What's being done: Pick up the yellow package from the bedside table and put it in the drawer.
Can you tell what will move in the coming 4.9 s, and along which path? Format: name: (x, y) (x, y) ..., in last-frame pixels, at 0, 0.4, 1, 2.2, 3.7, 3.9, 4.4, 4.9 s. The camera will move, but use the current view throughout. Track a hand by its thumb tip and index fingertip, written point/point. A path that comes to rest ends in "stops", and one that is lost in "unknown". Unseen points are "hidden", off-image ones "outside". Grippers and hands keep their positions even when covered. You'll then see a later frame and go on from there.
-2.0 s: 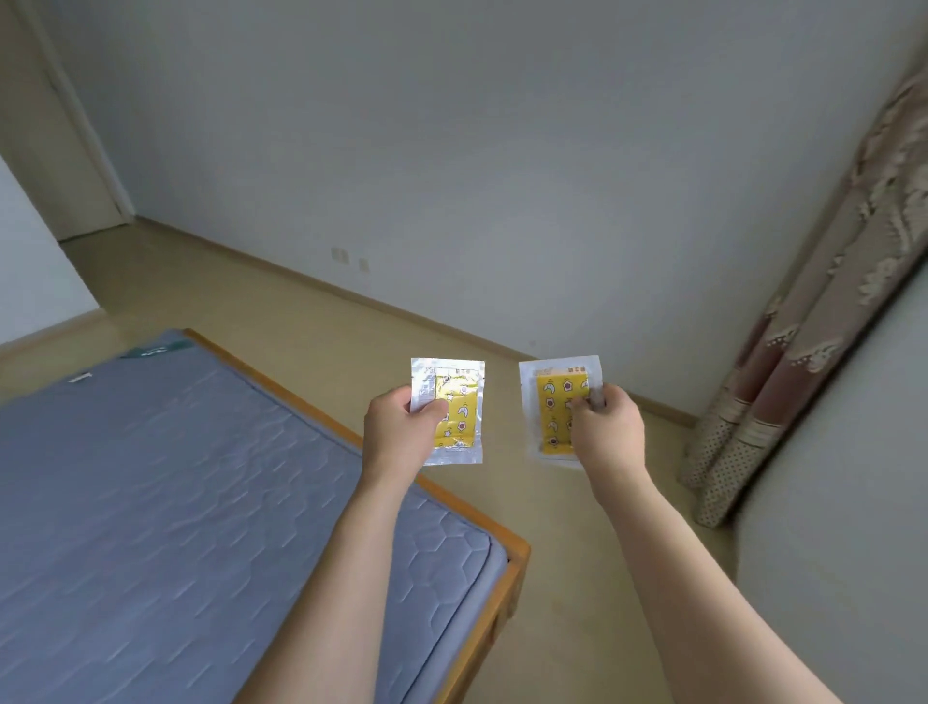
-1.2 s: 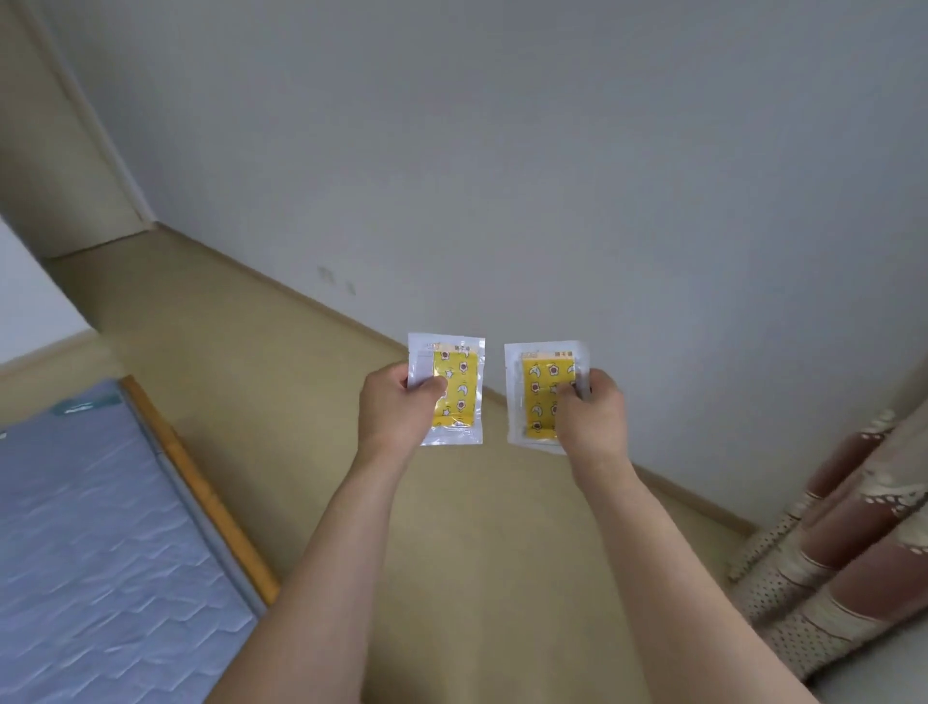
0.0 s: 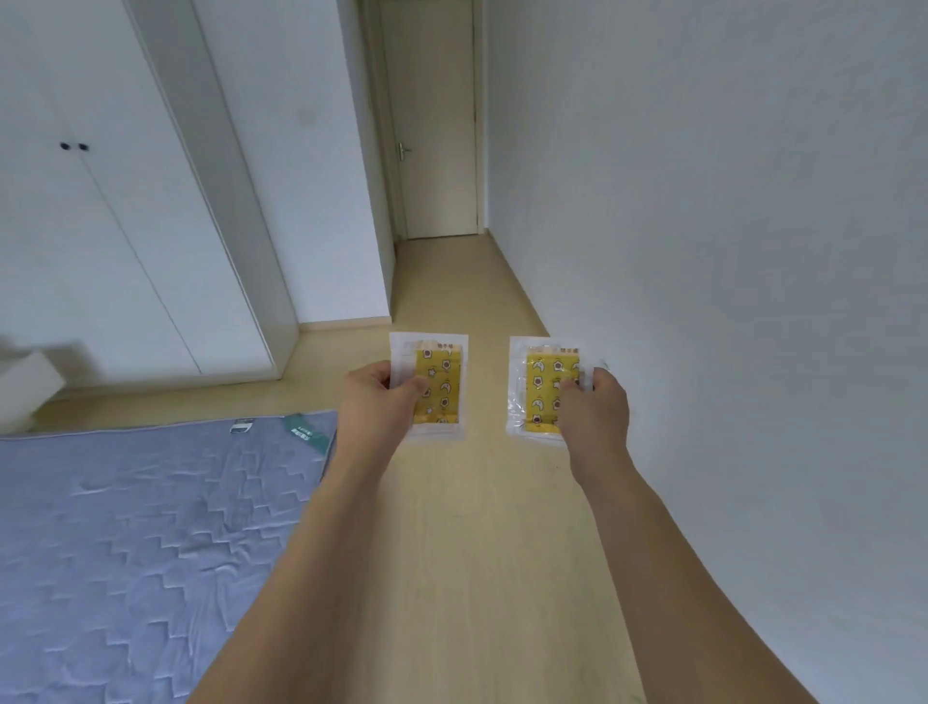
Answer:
yellow packet in clear wrapper: (431, 385) (363, 316) (346, 242) (166, 202) outside outside outside outside
yellow packet in clear wrapper: (548, 390) (436, 308) (394, 242) (191, 208) outside outside outside outside
left hand: (425, 380)/(432, 368) (358, 295)/(360, 287) (344, 225)/(345, 221) (159, 205)/(159, 203) outside outside outside outside
right hand: (573, 380)/(563, 378) (441, 285)/(437, 287) (395, 218)/(394, 221) (196, 195)/(193, 195) outside outside outside outside

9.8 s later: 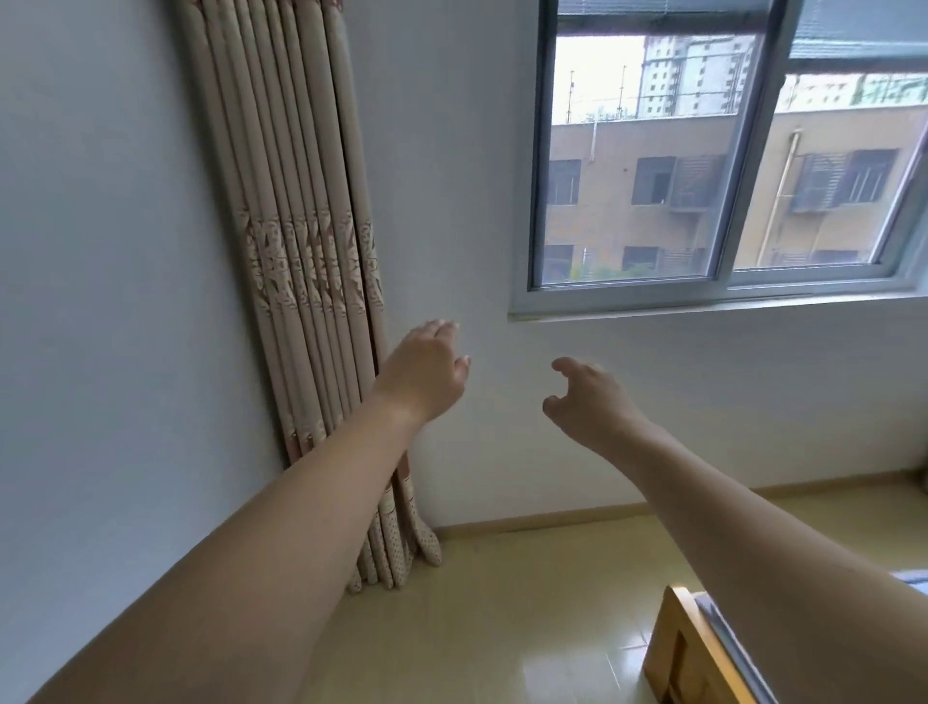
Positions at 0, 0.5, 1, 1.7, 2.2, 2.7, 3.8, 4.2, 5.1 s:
left hand: (463, 356)/(449, 319) (581, 298)/(578, 279) (679, 273)/(682, 260) (860, 270)/(866, 267) outside outside outside outside outside
right hand: (553, 396)/(555, 356) (631, 328)/(638, 312) (713, 297)/(723, 288) (881, 294)/(903, 289) outside outside outside outside outside

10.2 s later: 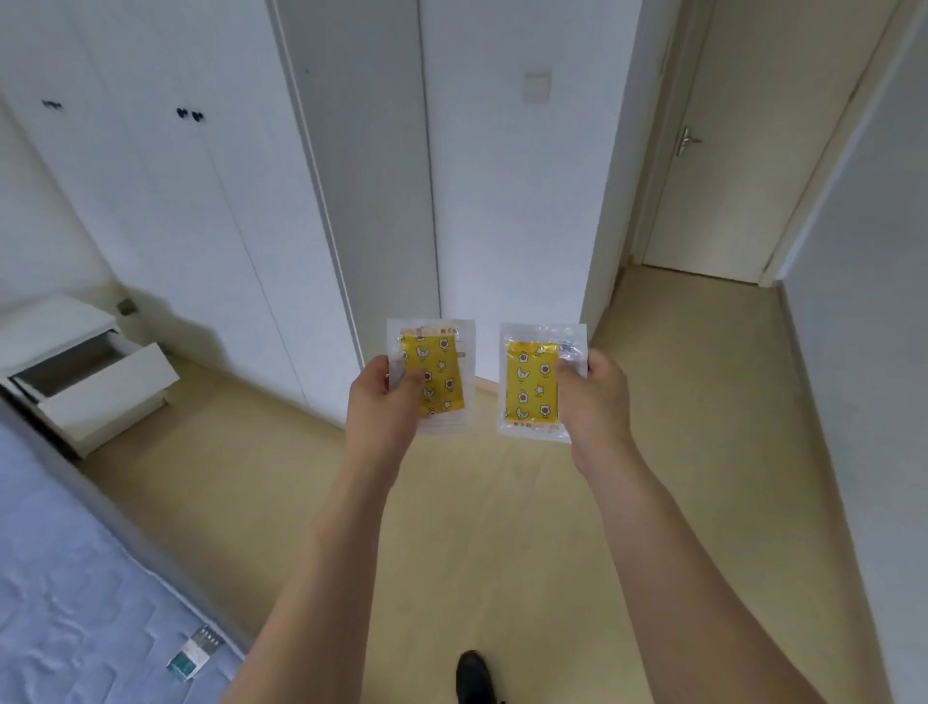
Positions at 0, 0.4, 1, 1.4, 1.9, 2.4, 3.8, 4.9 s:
yellow packet in clear wrapper: (432, 375) (342, 247) (172, 206) (55, 236) (15, 242) (77, 353) hidden hidden
yellow packet in clear wrapper: (539, 382) (419, 246) (231, 207) (113, 219) (64, 239) (105, 340) hidden hidden
left hand: (414, 375)/(422, 373) (329, 248)/(335, 248) (160, 203)/(160, 197) (42, 234)/(41, 232) outside/(3, 239) (66, 351)/(65, 351) outside (248, 332)/(253, 344)
right hand: (566, 368)/(552, 368) (433, 233)/(427, 237) (238, 196)/(231, 197) (118, 207)/(109, 207) (62, 227)/(58, 229) (105, 332)/(93, 333) outside (147, 355)/(116, 377)

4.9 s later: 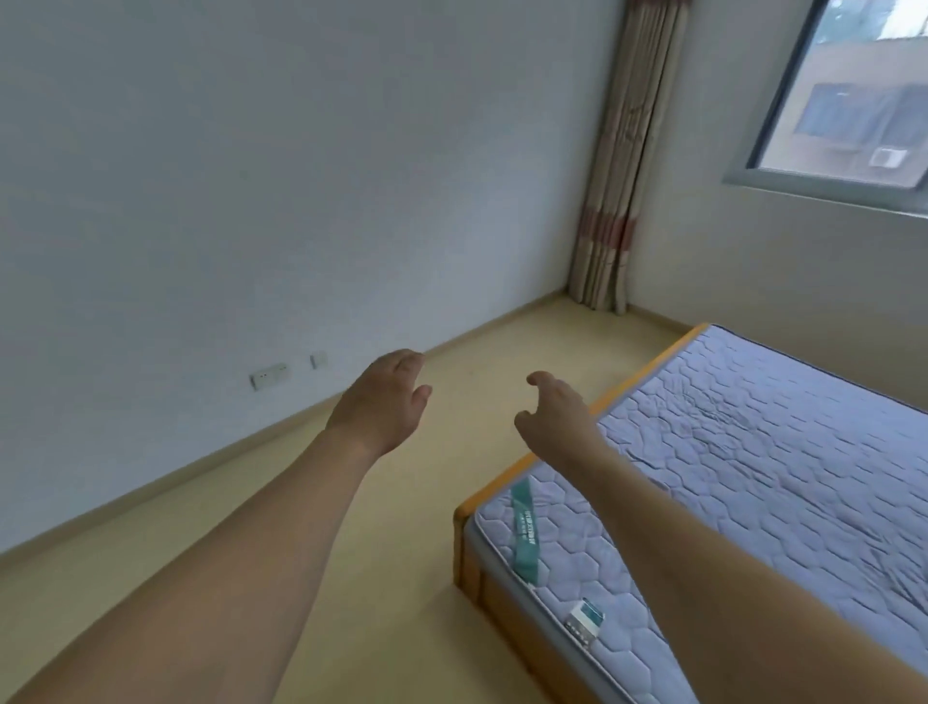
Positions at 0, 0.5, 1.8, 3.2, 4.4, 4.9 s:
left hand: (425, 379)/(418, 348) (371, 257)/(366, 243) (562, 167)/(565, 160) (787, 152)/(796, 146) outside outside
right hand: (530, 415)/(532, 376) (433, 284)/(439, 264) (584, 185)/(590, 180) (802, 166)/(815, 162) outside outside

